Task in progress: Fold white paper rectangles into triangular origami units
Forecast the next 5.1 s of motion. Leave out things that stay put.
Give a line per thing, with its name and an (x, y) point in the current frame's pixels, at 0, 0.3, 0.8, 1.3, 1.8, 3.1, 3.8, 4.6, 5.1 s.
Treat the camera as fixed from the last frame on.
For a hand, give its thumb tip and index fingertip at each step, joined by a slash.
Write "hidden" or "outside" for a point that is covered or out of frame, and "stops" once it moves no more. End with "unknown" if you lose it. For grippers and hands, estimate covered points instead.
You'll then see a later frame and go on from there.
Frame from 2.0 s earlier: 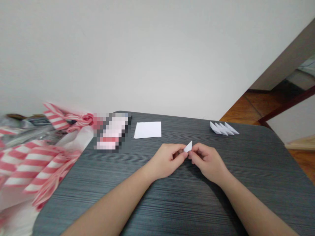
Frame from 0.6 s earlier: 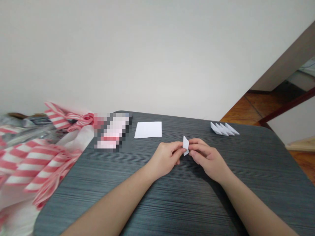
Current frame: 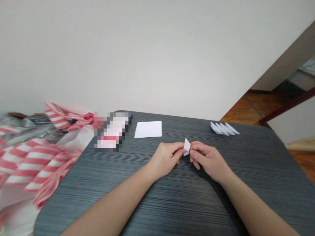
folded white origami piece: (187, 147) (187, 147) (191, 148) (189, 143) (188, 145) (187, 143) (188, 142) (229, 125) (229, 125)
left hand: (185, 150)/(189, 154) (186, 150)/(188, 153) (186, 151)/(191, 147) (180, 142)/(180, 144) (180, 142)/(181, 144) (179, 143)/(181, 145) (178, 141)/(179, 145) (179, 141)/(180, 140) (179, 142)/(180, 143)
right hand: (189, 152)/(189, 158) (190, 150)/(189, 158) (196, 146)/(195, 147) (196, 145)/(194, 144) (198, 145)/(196, 148) (195, 146)/(192, 148) (199, 146)/(197, 142) (221, 133)/(219, 135) (217, 134)/(216, 132)

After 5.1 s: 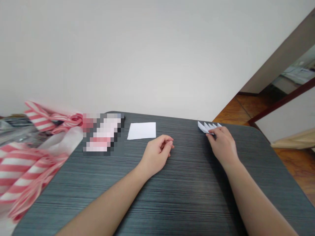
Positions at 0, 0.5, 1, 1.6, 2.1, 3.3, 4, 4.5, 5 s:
folded white origami piece: (220, 125) (224, 129) stops
white rectangular paper sheet: (142, 130) (142, 130) (142, 130) (158, 129) (178, 155) (181, 151) (183, 148) stops
left hand: (172, 143)/(173, 143) (161, 138)/(164, 136) (150, 134)/(148, 132) (158, 133)/(163, 126) (175, 144)/(175, 153) (173, 145)/(179, 145) (180, 148)/(177, 144) stops
right hand: (209, 134)/(208, 133) (191, 148)/(189, 150) (189, 150)/(187, 153) (190, 148)/(187, 147) (186, 154)/(190, 160) (193, 149)/(188, 150) (189, 149)/(188, 138) (190, 148)/(187, 141) (187, 150)/(186, 140)

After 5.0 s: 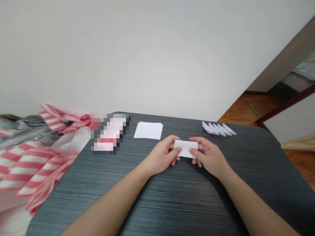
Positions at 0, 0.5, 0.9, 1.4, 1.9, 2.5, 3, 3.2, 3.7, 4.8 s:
white rectangular paper sheet: (186, 149) (187, 147) (188, 148) (191, 159) (191, 162) (191, 160) (190, 159) (190, 157) (190, 155) (187, 151)
left hand: (183, 149)/(182, 145) (182, 147)/(182, 144) (181, 147)/(180, 155) (185, 155)/(183, 164) (185, 157)/(183, 167) (185, 157)/(183, 166) (185, 156)/(183, 163) (184, 155)/(182, 161) (183, 153)/(180, 160) (181, 149)/(177, 155)
right hand: (190, 150)/(189, 141) (191, 148)/(190, 141) (191, 149)/(190, 142) (189, 152)/(185, 151) (187, 151)/(186, 155) (188, 150)/(188, 157) (191, 149)/(191, 157) (192, 150)/(191, 156) (194, 149)/(194, 156) (197, 147)/(197, 154)

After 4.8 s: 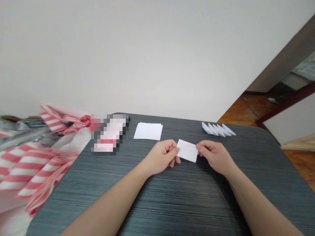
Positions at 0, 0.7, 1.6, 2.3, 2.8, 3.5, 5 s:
white rectangular paper sheet: (188, 151) (186, 158) (184, 162) (186, 156) (186, 153) (188, 159) (187, 150)
left hand: (181, 149)/(177, 155) (182, 150)/(176, 164) (182, 152)/(180, 159) (181, 146)/(177, 155) (180, 143)/(179, 150) (182, 148)/(181, 155) (181, 146)/(181, 144)
right hand: (197, 147)/(197, 154) (194, 151)/(198, 159) (189, 153)/(191, 160) (194, 149)/(196, 156) (196, 147)/(197, 154) (195, 148)/(197, 156) (194, 149)/(189, 145)

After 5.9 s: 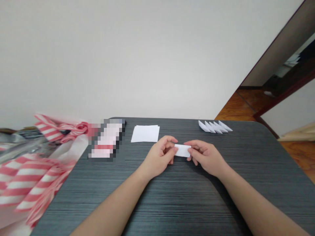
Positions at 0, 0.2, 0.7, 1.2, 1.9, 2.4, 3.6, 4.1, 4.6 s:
white rectangular paper sheet: (183, 151) (184, 149) (183, 149) (184, 152) (185, 157) (187, 159) (187, 156) (188, 158) (187, 155)
left hand: (178, 148)/(177, 144) (179, 148)/(178, 148) (179, 148)/(178, 150) (179, 150)/(179, 155) (182, 155)/(181, 162) (182, 156)/(181, 163) (181, 156)/(182, 164) (181, 157)/(183, 165) (181, 154)/(182, 164)
right hand: (188, 150)/(184, 147) (189, 149)/(185, 144) (189, 150)/(184, 144) (188, 151)/(182, 147) (184, 153)/(181, 155) (184, 152)/(184, 157) (186, 150)/(183, 152) (186, 149)/(186, 155) (187, 149)/(186, 155)

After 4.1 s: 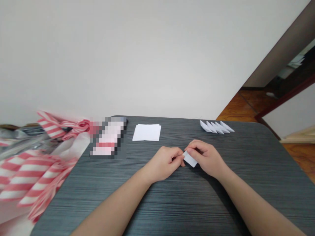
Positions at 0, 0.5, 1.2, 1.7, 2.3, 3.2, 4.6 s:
white rectangular paper sheet: (190, 159) (189, 156) (188, 154) (185, 151) (185, 150) (185, 155) (184, 158)
left hand: (183, 158)/(184, 166) (183, 155)/(184, 164) (183, 153)/(183, 163) (181, 151)/(181, 160) (181, 150)/(180, 158) (181, 151)/(178, 159) (182, 152)/(182, 161)
right hand: (188, 150)/(187, 156) (189, 150)/(188, 156) (190, 149)/(192, 158) (191, 149)/(192, 157) (192, 149)/(193, 156) (191, 152)/(194, 159) (189, 153)/(191, 161)

